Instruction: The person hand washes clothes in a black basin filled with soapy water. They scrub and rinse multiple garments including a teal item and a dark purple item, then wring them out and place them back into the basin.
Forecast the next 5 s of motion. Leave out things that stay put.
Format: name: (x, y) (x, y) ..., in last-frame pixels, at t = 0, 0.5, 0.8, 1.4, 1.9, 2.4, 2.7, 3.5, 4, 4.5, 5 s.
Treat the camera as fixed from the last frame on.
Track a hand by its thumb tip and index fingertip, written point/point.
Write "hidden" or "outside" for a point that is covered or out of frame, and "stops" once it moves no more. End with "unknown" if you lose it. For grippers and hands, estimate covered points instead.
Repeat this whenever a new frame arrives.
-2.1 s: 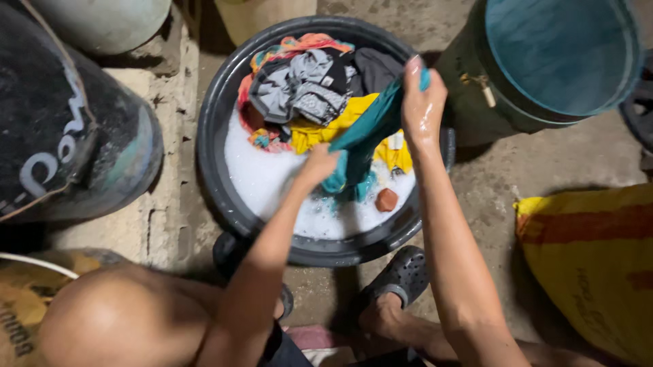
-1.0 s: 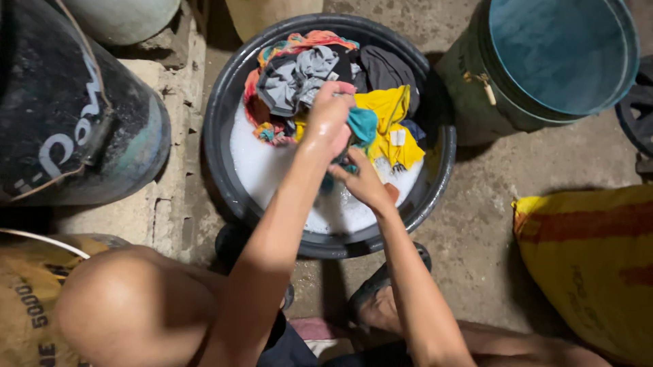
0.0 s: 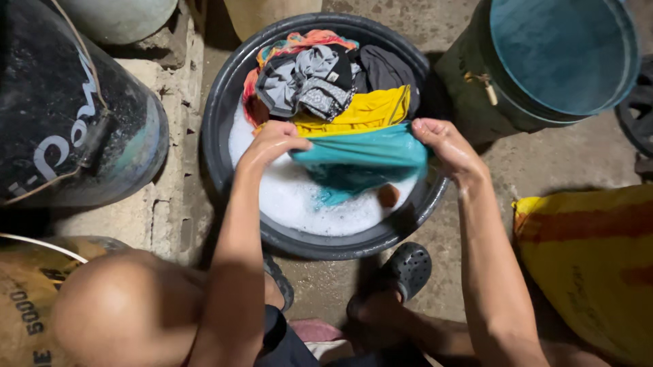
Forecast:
teal garment with yellow trim: (359, 161) (336, 182) (336, 189) (345, 173) (359, 151) (359, 138) (349, 156) (354, 143) (373, 150) (341, 148) (352, 166)
left hand: (308, 145)/(294, 146) (314, 177)/(305, 183) (314, 193)/(314, 191) (357, 125)/(359, 121) (372, 138)/(372, 128) (346, 130)/(353, 117) (340, 127)/(347, 125) (330, 120)/(340, 124) (321, 127)/(326, 131) (345, 131)/(357, 136) (316, 152)/(313, 150)
right hand: (412, 123)/(404, 132) (351, 176)/(360, 179) (346, 192)/(353, 192) (350, 100)/(348, 124) (350, 104)/(359, 91) (407, 131)/(401, 126) (373, 164)/(372, 141) (401, 108)/(406, 121) (449, 103)/(436, 113) (351, 124)/(346, 142) (404, 129)/(414, 133)

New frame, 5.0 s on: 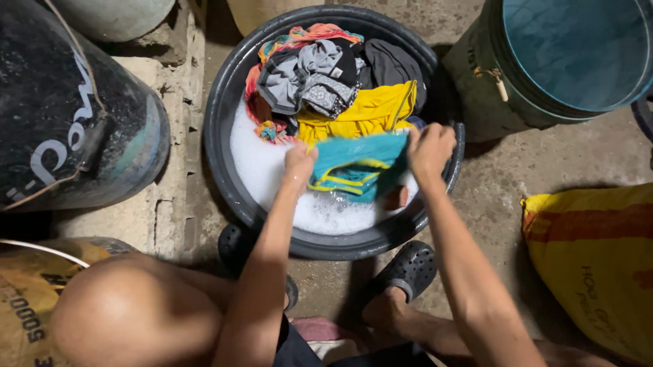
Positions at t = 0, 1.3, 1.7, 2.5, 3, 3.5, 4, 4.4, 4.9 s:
teal garment with yellow trim: (357, 166) (348, 166) (361, 159) (342, 184) (346, 196) (351, 182) (362, 184) (341, 198) (344, 197)
left hand: (321, 152)/(317, 149) (361, 132)/(360, 141) (373, 154)/(375, 141) (319, 170)/(311, 173) (323, 186)/(321, 182) (361, 120)/(366, 125) (325, 185)/(317, 182) (317, 199)/(308, 183) (329, 195)/(320, 174)
right hand: (412, 128)/(422, 132) (354, 113)/(347, 134) (372, 144)/(364, 125) (359, 172)/(366, 176) (361, 176)/(363, 173) (364, 97)/(359, 121) (396, 170)/(402, 169) (360, 191)/(366, 181) (353, 180)/(354, 178)

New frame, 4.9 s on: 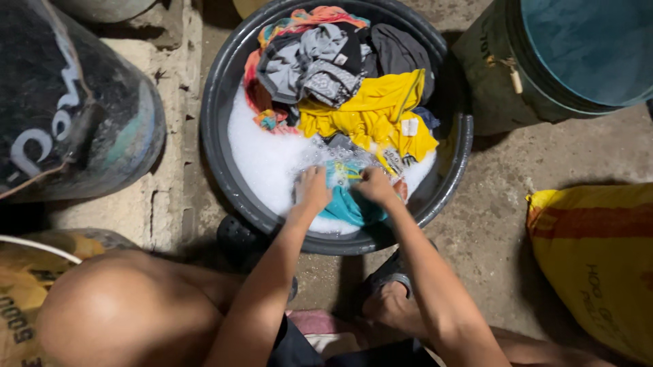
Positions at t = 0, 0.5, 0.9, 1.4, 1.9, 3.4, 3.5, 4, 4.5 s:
teal garment with yellow trim: (347, 194) (355, 179) (361, 163) (370, 158) (368, 163) (349, 191) (345, 173) (365, 181) (364, 154)
left hand: (331, 191)/(322, 169) (335, 165)/(334, 164) (361, 154)/(360, 134) (357, 131)/(350, 127) (377, 120)/(374, 124) (334, 168)/(335, 166) (329, 137)/(334, 138) (360, 122)/(367, 126) (369, 167)/(362, 162)
right hand: (356, 176)/(358, 174) (425, 112)/(439, 107) (382, 138)/(385, 131) (404, 152)/(408, 140) (391, 151)/(383, 131) (351, 170)/(356, 159) (357, 168)/(356, 154) (378, 91)/(374, 116) (393, 85)/(389, 116)

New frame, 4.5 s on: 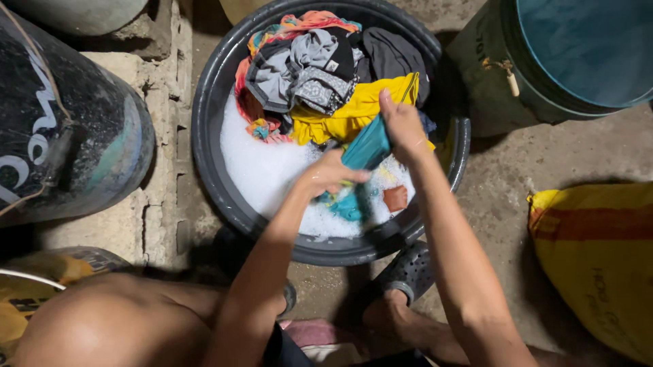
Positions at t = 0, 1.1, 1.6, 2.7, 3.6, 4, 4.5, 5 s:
teal garment with yellow trim: (360, 161) (355, 168) (351, 168) (351, 162) (359, 158) (330, 153) (347, 171) (371, 117)
left hand: (366, 174)/(359, 169) (347, 149)/(357, 141) (336, 162)/(334, 151) (351, 133)/(361, 128) (344, 186)/(353, 153) (300, 111)/(310, 115) (354, 143)/(342, 146) (340, 161)/(344, 146)
right hand: (387, 90)/(385, 121) (371, 128)/(384, 112) (374, 137)/(382, 149) (373, 118)/(363, 132) (402, 114)/(387, 121) (354, 180)/(355, 162) (364, 106)/(363, 129) (412, 71)/(400, 74)

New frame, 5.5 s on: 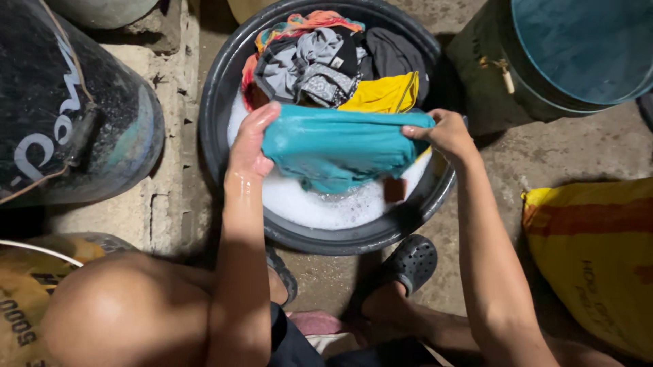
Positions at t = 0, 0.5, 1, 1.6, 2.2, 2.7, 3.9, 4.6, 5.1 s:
teal garment with yellow trim: (342, 146) (349, 151) (334, 155) (352, 171) (350, 144) (338, 178) (345, 157) (340, 181) (338, 175)
left hand: (270, 109)/(278, 108) (304, 161)/(309, 156) (299, 114)/(312, 118) (367, 144)/(365, 155) (304, 113)/(299, 109) (311, 145)/(299, 160) (326, 127)/(339, 130) (317, 172)/(314, 167) (290, 138)/(299, 140)
right hand: (408, 130)/(419, 121) (340, 200)/(340, 206) (340, 167)/(338, 141) (364, 125)/(365, 134) (409, 143)/(410, 139) (365, 163)/(366, 167) (359, 131)/(353, 126) (354, 159)/(364, 166) (371, 159)/(370, 163)

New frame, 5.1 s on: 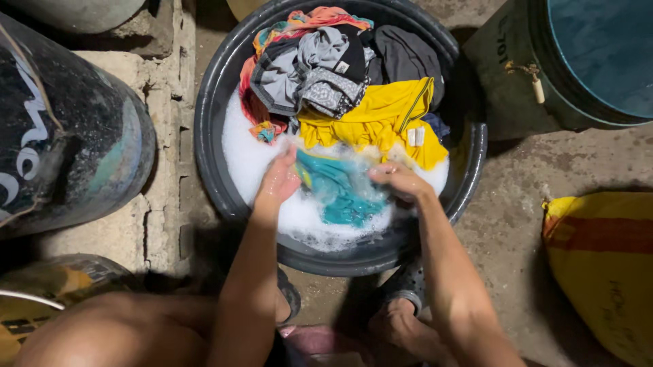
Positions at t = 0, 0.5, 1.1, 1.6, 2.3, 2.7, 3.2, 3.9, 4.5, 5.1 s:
teal garment with yellow trim: (342, 189) (356, 203) (344, 201) (350, 191) (343, 193) (347, 208) (363, 194) (375, 205) (361, 171) (355, 180)
left hand: (291, 150)/(299, 152) (360, 144)/(368, 148) (307, 181)/(303, 176) (312, 165)/(309, 164) (326, 168)/(327, 170) (332, 189)/(333, 182) (361, 149)/(366, 150) (337, 194)/(328, 182) (345, 156)/(345, 154) (353, 143)/(358, 146)
right hand: (377, 173)/(376, 176) (363, 117)/(361, 135) (366, 174)/(373, 170) (421, 130)/(427, 135) (357, 159)/(367, 165) (357, 184)/(360, 177) (366, 120)/(359, 142) (356, 183)/(363, 173) (406, 112)/(405, 112) (365, 110)/(371, 128)

